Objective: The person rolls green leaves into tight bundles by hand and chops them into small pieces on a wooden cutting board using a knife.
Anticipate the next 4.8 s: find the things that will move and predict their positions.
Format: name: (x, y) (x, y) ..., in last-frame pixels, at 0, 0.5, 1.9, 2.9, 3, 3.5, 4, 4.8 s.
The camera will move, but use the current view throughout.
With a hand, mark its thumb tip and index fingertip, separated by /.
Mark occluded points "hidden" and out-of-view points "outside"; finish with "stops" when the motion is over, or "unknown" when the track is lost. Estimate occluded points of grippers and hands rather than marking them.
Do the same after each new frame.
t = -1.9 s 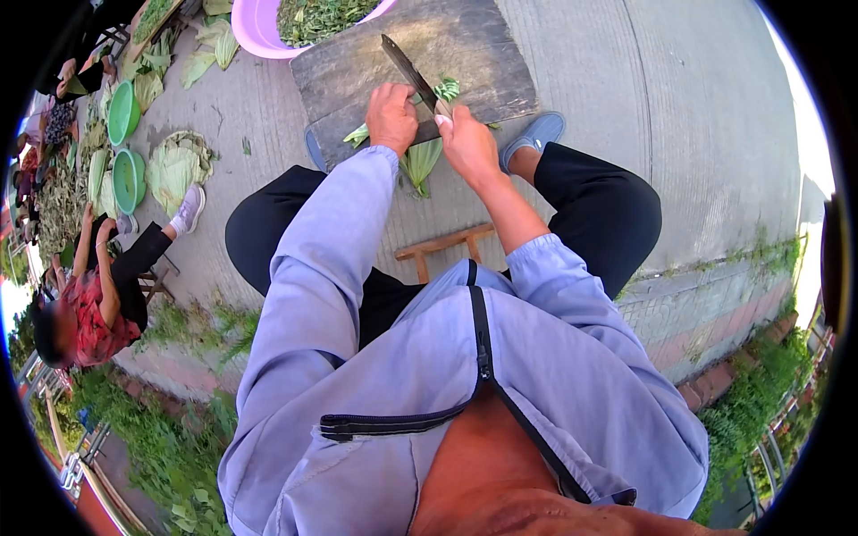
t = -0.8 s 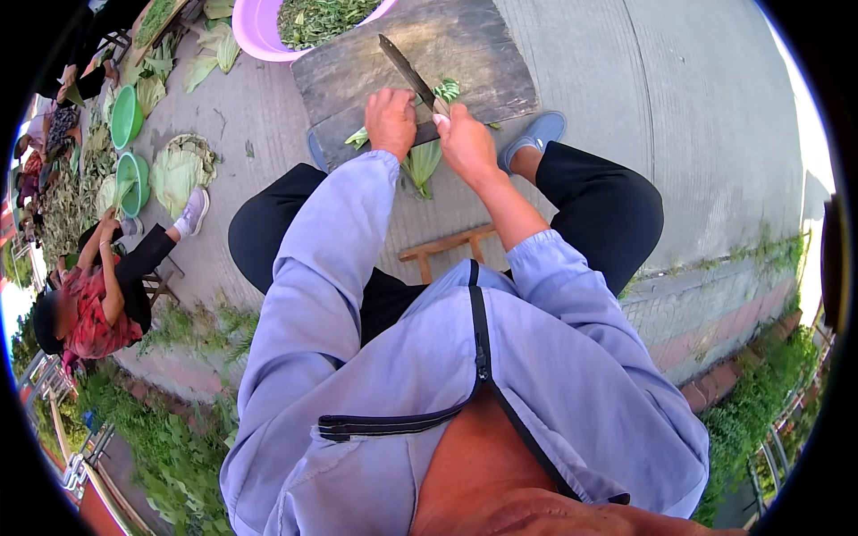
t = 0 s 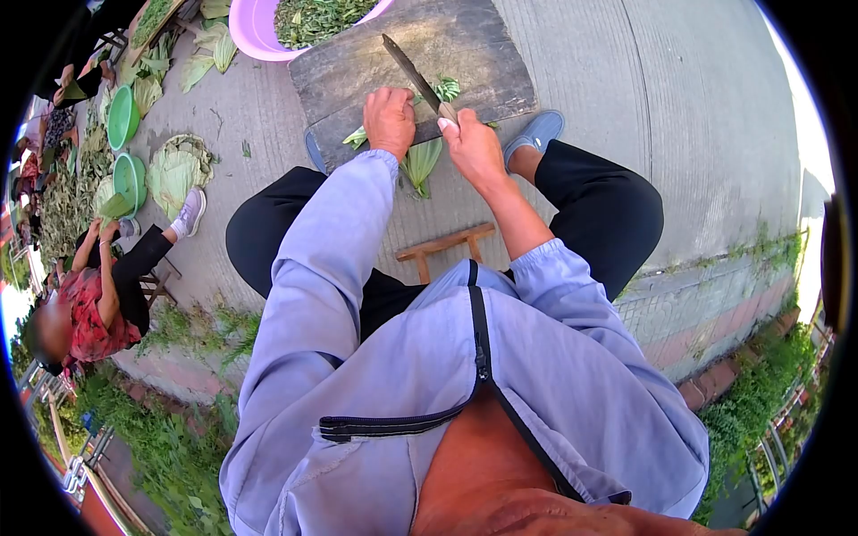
right hand: (442, 122)/(460, 128) (432, 114)/(451, 117) (437, 125)/(453, 129) (427, 112)/(442, 116) (430, 114)/(445, 119) (439, 114)/(457, 122) (438, 129)/(458, 133) (436, 125)/(452, 124)

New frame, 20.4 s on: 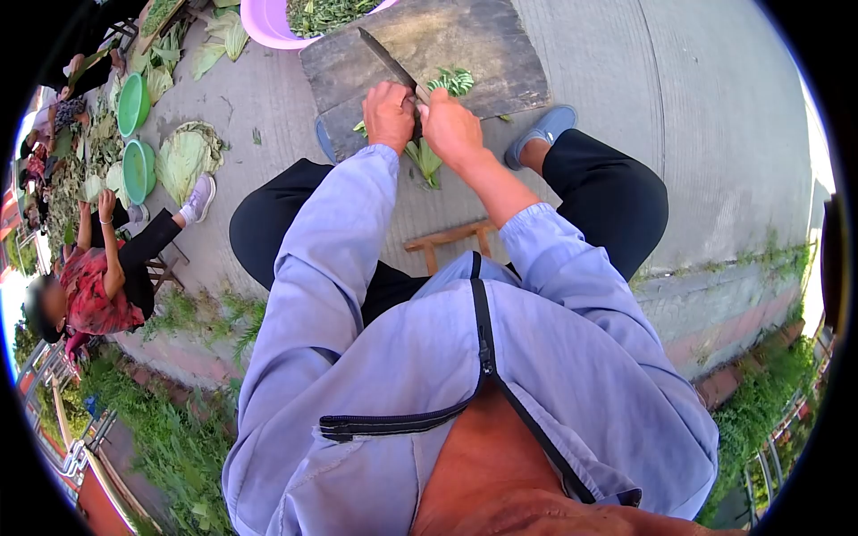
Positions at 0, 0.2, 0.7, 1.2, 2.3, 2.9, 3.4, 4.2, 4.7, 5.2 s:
cleaver with wooden handle: (397, 70) (404, 69) (408, 79) (407, 83) (424, 51) (511, 74) (519, 82) (459, 88) (436, 85) (489, 75)
rolled green leaf bundle: (362, 127) (360, 126) (359, 126) (359, 126) (358, 128) (398, 143) (325, 175) (360, 192) (369, 187) (372, 186)
left hand: (407, 99)/(408, 96) (406, 100)/(407, 96) (405, 100)/(405, 94) (404, 101)/(406, 95) (404, 109)/(398, 97) (397, 125)/(392, 116) (317, 153)/(316, 142) (358, 161)/(355, 153) (368, 157)/(365, 147) (374, 155)/(369, 145)
right hand: (422, 108)/(439, 106) (428, 109)/(445, 109) (435, 120)/(453, 119) (435, 125)/(452, 122) (444, 98)/(464, 99) (509, 138)/(518, 147) (507, 143)/(513, 146) (447, 149)/(460, 135) (436, 146)/(447, 130) (471, 129)/(490, 114)

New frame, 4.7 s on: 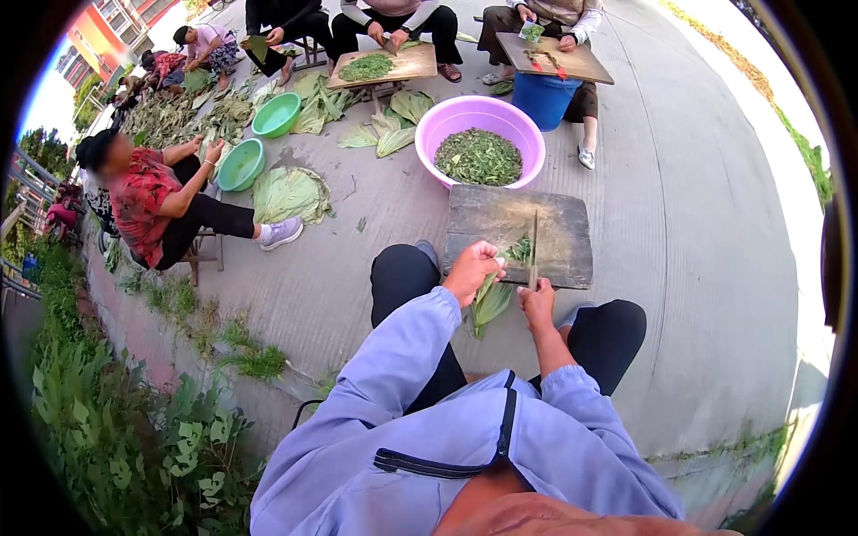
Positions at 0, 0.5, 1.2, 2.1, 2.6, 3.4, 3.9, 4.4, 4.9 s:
cleaver with wooden handle: (534, 249) (562, 257) (559, 250) stops
rolled green leaf bundle: (489, 280) (492, 280) (493, 279) (490, 280) (499, 284) (507, 282) (506, 284) (513, 285) (519, 286)
left hand: (501, 261)/(500, 255) (506, 261)/(503, 256) (507, 261)/(505, 256) (504, 259)/(504, 248) (513, 267)/(516, 261) (509, 268)/(513, 261) (508, 268)/(512, 261) (516, 276)/(520, 265) (523, 287)/(524, 275)
right hand: (518, 287)/(528, 281) (540, 288)/(554, 283) (544, 288)/(558, 280) (542, 291)/(545, 285) (519, 303)/(519, 297) (510, 290)/(513, 283) (510, 283)/(506, 283) (515, 289)/(516, 294) (521, 291)/(529, 296)

